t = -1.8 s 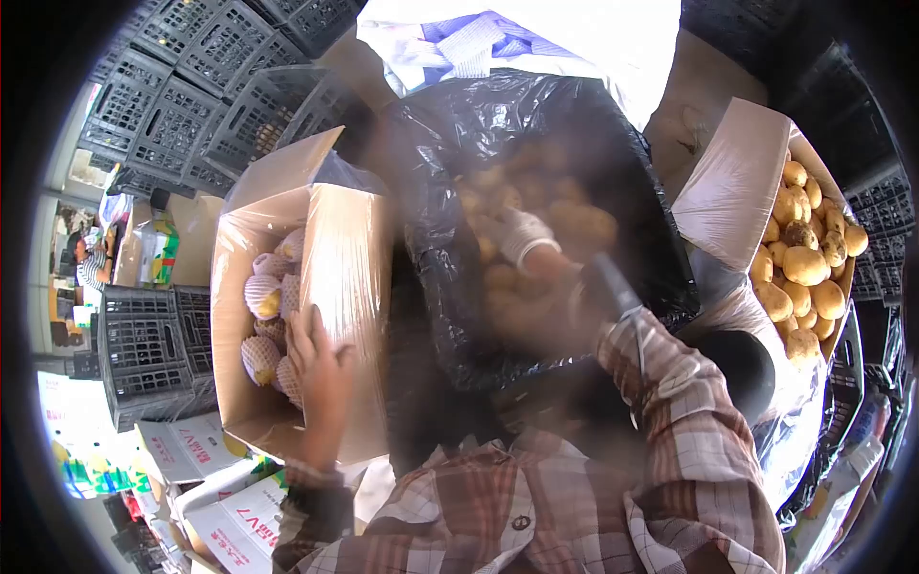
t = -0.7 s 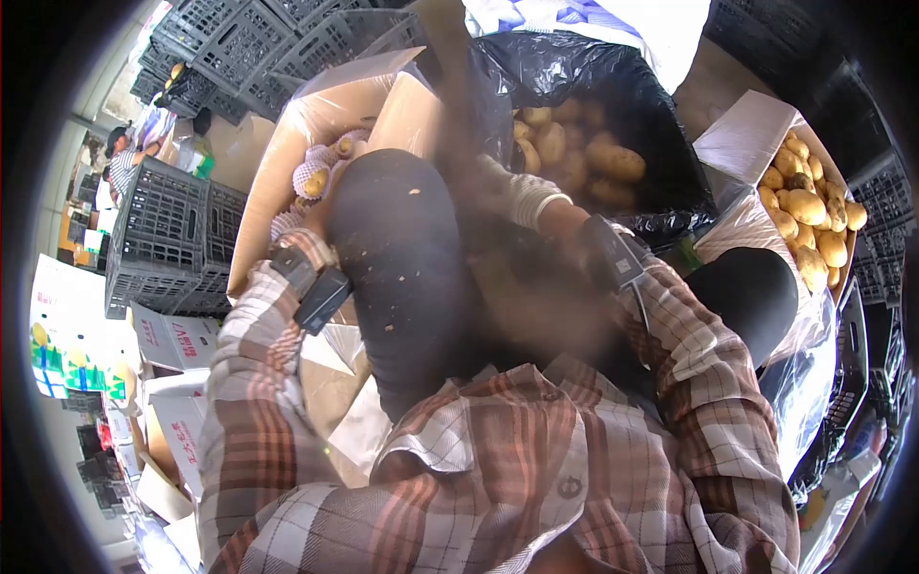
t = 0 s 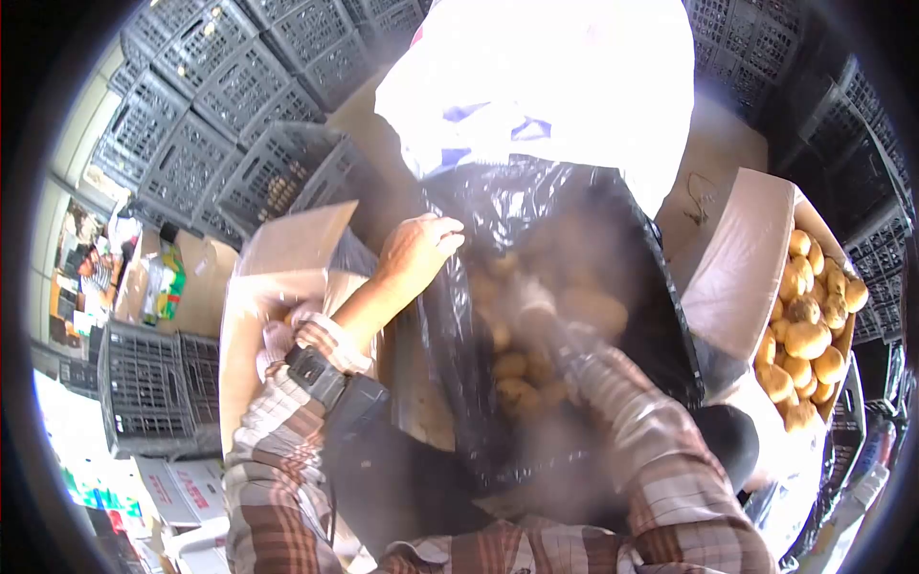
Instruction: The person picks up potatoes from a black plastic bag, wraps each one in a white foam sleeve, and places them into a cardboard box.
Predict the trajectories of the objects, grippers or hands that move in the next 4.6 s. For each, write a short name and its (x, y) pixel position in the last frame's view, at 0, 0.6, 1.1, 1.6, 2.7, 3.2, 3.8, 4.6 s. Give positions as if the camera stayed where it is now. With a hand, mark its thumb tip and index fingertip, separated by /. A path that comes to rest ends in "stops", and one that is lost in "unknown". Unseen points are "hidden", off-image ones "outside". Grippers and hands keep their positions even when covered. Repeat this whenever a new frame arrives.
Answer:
large yellow potato: hidden hidden (538, 280) (436, 428) hidden hidden hidden hidden
white foam sleeve: hidden (495, 184) (476, 267) (486, 375) hidden hidden hidden hidden
white foam sleeve: hidden hidden hidden (489, 266) (490, 243) (421, 257) (427, 432) hidden
yellow potato: hidden hidden hidden hidden hidden (505, 281) (419, 422) hidden
left hand: (458, 241)/(455, 230) (483, 179)/(476, 164) (459, 289)/(463, 278) (370, 446)/(412, 406) (481, 224)/(482, 220) (391, 248)/(391, 245) (363, 437)/(399, 397) (405, 200)/(401, 187)
right hand: (492, 299)/(507, 276) (504, 284)/(518, 275) (552, 274)/(556, 248) (451, 361)/(434, 347) (505, 304)/(510, 305) (520, 252)/(515, 255) (460, 345)/(430, 335) (503, 270)/(519, 262)

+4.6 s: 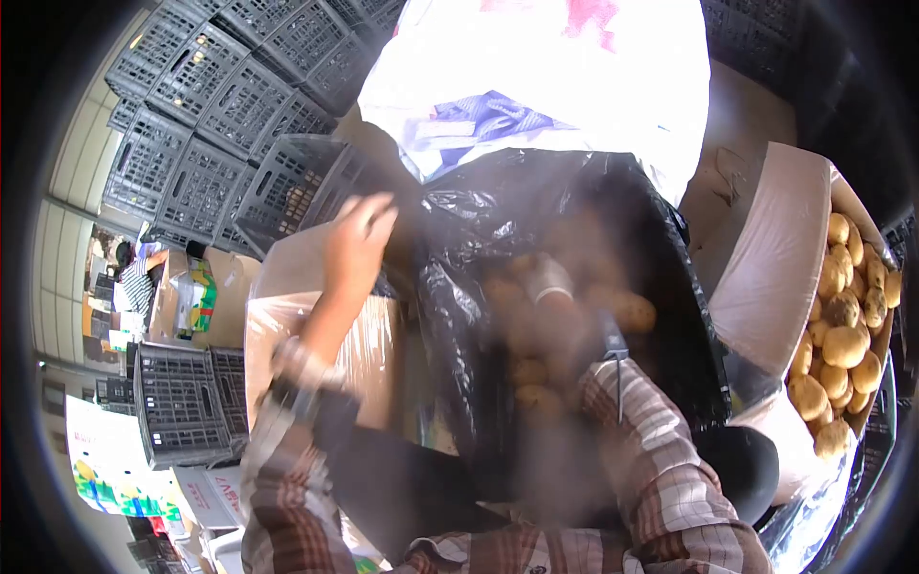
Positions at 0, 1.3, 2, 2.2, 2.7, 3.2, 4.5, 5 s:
yellow potato: hidden hidden hidden hidden (518, 258) (414, 362) hidden hidden
white foam sleeve: hidden hidden hidden hidden (410, 163) (464, 317) hidden hidden
left hand: (391, 218)/(386, 204) (354, 442)/(411, 416) (314, 273)/(309, 259) (415, 186)/(407, 190) (406, 173)/(406, 169) (361, 368)/(421, 341) (495, 126)/(494, 119) (405, 157)/(400, 156)
right hand: (517, 272)/(536, 261) (447, 345)/(426, 339) (496, 278)/(500, 275) (494, 295)/(488, 275) (524, 229)/(517, 236) (462, 295)/(426, 304) (559, 264)/(567, 249) (538, 241)/(547, 231)

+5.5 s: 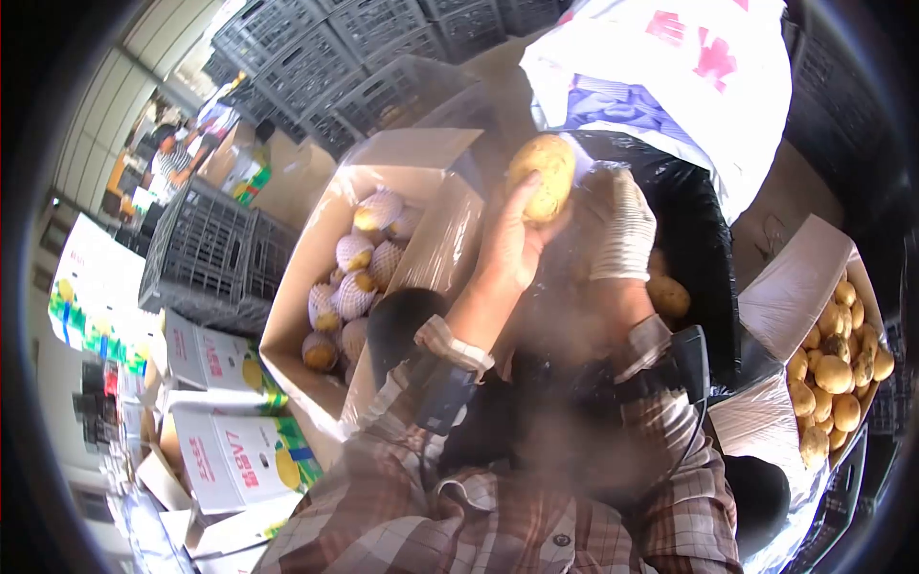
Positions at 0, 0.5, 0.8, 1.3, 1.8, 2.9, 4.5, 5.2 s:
yellow potato: (541, 177) (420, 233) (383, 210) hidden hidden hidden hidden hidden
white foam sleeve: (577, 161) (445, 207) (397, 200) hidden hidden hidden hidden hidden
yellow potato: hidden hidden hidden hidden (596, 212) (398, 217) hidden hidden
white foam sleeve: hidden hidden hidden hidden (566, 121) (404, 206) hidden hidden
small round potato: hidden hidden hidden hidden hidden hidden (647, 206) (865, 327)
left hand: (532, 175)/(541, 167) (429, 243)/(403, 199) (383, 222)/(369, 201) (595, 110)/(597, 102) (572, 131)/(565, 120) (380, 196)/(376, 183) (571, 209)/(573, 204) (513, 177)/(501, 184)
right hand: (593, 175)/(578, 170) (459, 251)/(460, 243) (557, 190)/(552, 191) (585, 241)/(599, 238) (609, 194)/(609, 200) (584, 202)/(584, 200) (658, 179)/(644, 167) (665, 228)/(657, 221)

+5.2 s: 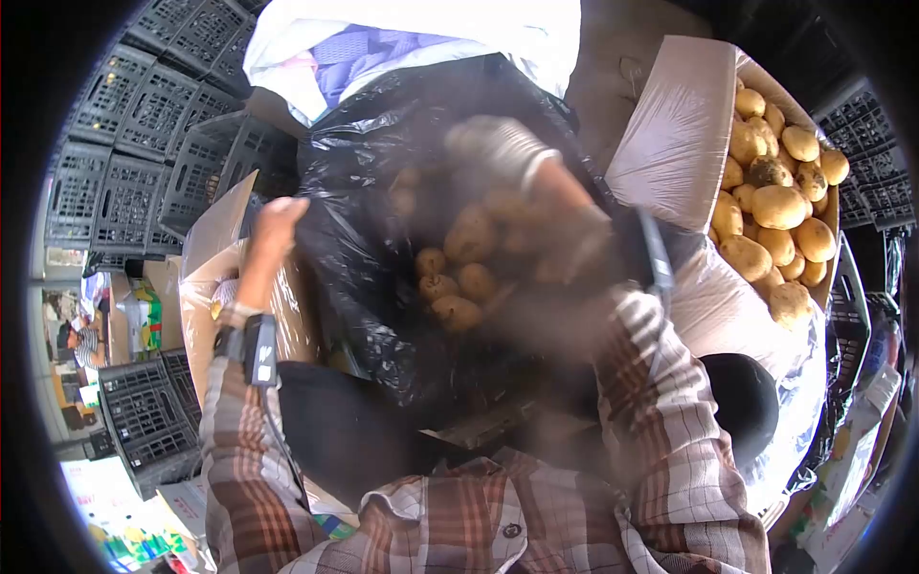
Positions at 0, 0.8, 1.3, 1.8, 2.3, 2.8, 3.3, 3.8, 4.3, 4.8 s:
white foam sleeve: hidden hidden (262, 178) (415, 218) (411, 219) (401, 145) (320, 205) (308, 164) (291, 175) (333, 231)
pair of small potatoes: hidden hidden hidden hidden (451, 198) (448, 157) (841, 164) hidden hidden hidden
left hand: (298, 200)/(297, 211) (318, 217)/(322, 224) (256, 181)/(256, 182) (424, 240)/(420, 243) (417, 238)/(418, 234) (401, 141)/(408, 137) (312, 218)/(319, 211) (309, 174)/(314, 169) (305, 182)/(308, 172) (281, 275)/(321, 227)
right hand: (466, 151)/(457, 148) (405, 174)/(409, 168) (412, 200)/(427, 184) (446, 163)/(436, 163) (443, 199)/(454, 174) (428, 146)/(430, 119) (788, 134)/(795, 108) (444, 219)/(432, 210) (422, 206)/(415, 198) (396, 188)/(379, 199)

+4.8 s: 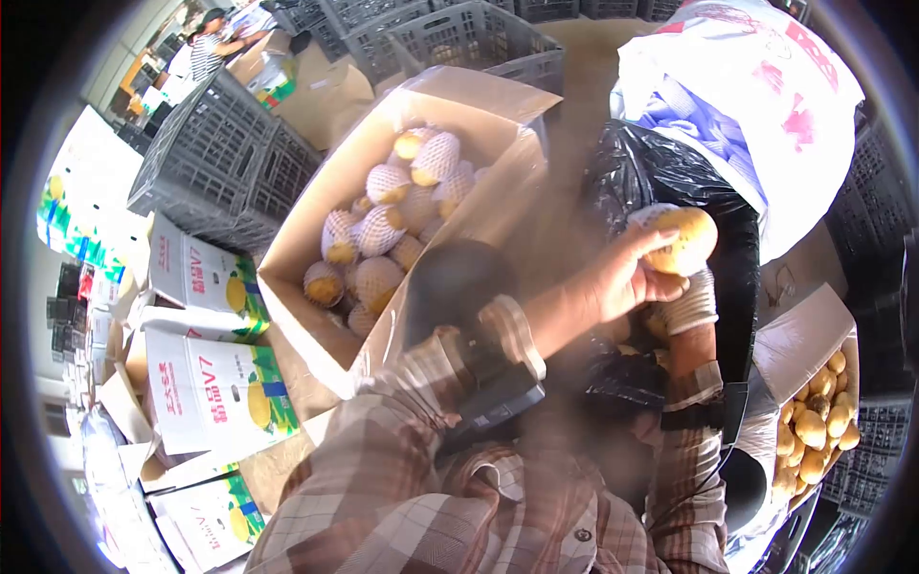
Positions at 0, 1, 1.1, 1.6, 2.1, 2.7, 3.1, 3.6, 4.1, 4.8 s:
white foam sleeve: hidden hidden hidden hidden (596, 242) (625, 235) (642, 168) (643, 190) (667, 204) (657, 200)
small round potato: hidden hidden hidden hidden (703, 268) (810, 414) hidden hidden hidden hidden
small oval potato: hidden hidden hidden hidden hidden (622, 325) (622, 325) (622, 325) (622, 325) (719, 313)
left hand: (669, 227)/(678, 222) (616, 168)/(613, 155) (646, 147)/(641, 141) (678, 126)/(668, 118) (629, 226)/(625, 210) (634, 231)/(629, 224) (659, 184)/(650, 174) (662, 182)/(653, 173) (679, 207)/(674, 199) (670, 192)/(663, 187)
right hand: (685, 236)/(658, 225) (580, 279)/(592, 274) (580, 277)/(584, 270) (603, 256)/(601, 258) (721, 266)/(689, 261) (831, 401)/(838, 384) (674, 305)/(664, 297) (585, 294)/(590, 280) (840, 375)/(848, 379) (617, 318)/(620, 310)

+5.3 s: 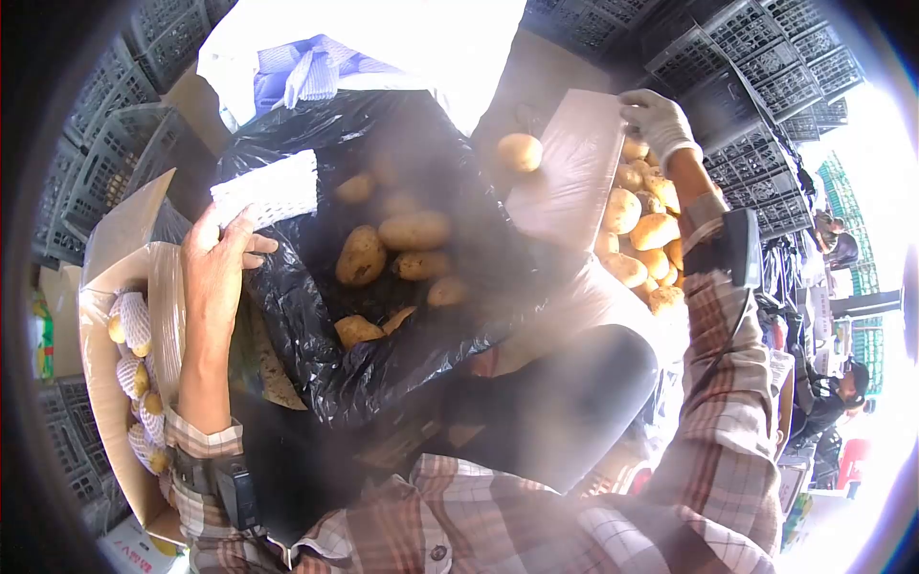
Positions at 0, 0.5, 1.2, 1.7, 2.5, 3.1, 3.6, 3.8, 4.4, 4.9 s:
white foam sleeve: (267, 191) (235, 178) (280, 175) (301, 224) (151, 377) hidden hidden hidden hidden hidden
long spotted potato: (359, 333) (359, 333) (355, 254) (312, 280) (156, 396) hidden hidden hidden hidden hidden
white foam sleeve: hidden hidden hidden hidden hidden (297, 67) (228, 250) (289, 319) (286, 232) (264, 216)
white foam sleeve: hidden hidden hidden hidden hidden (320, 87) (358, 217) (358, 217) (358, 217) hidden
left hand: (255, 208)/(254, 197) (219, 196)/(221, 194) (258, 197)/(261, 187) (252, 269)/(303, 235) (125, 384)/(126, 370) (296, 75)/(282, 72) (212, 245)/(226, 224) (273, 303)/(255, 288) (263, 243)/(262, 236) (292, 229)/(275, 201)
right hand: (619, 106)/(615, 101) (424, 193)/(445, 180) (352, 262)/(360, 235) (352, 263)/(331, 250) (379, 213)/(378, 207) (329, 250)/(332, 245) (341, 255)/(350, 233) (355, 285)/(357, 258) (353, 361)/(336, 346) (326, 216)/(305, 235)

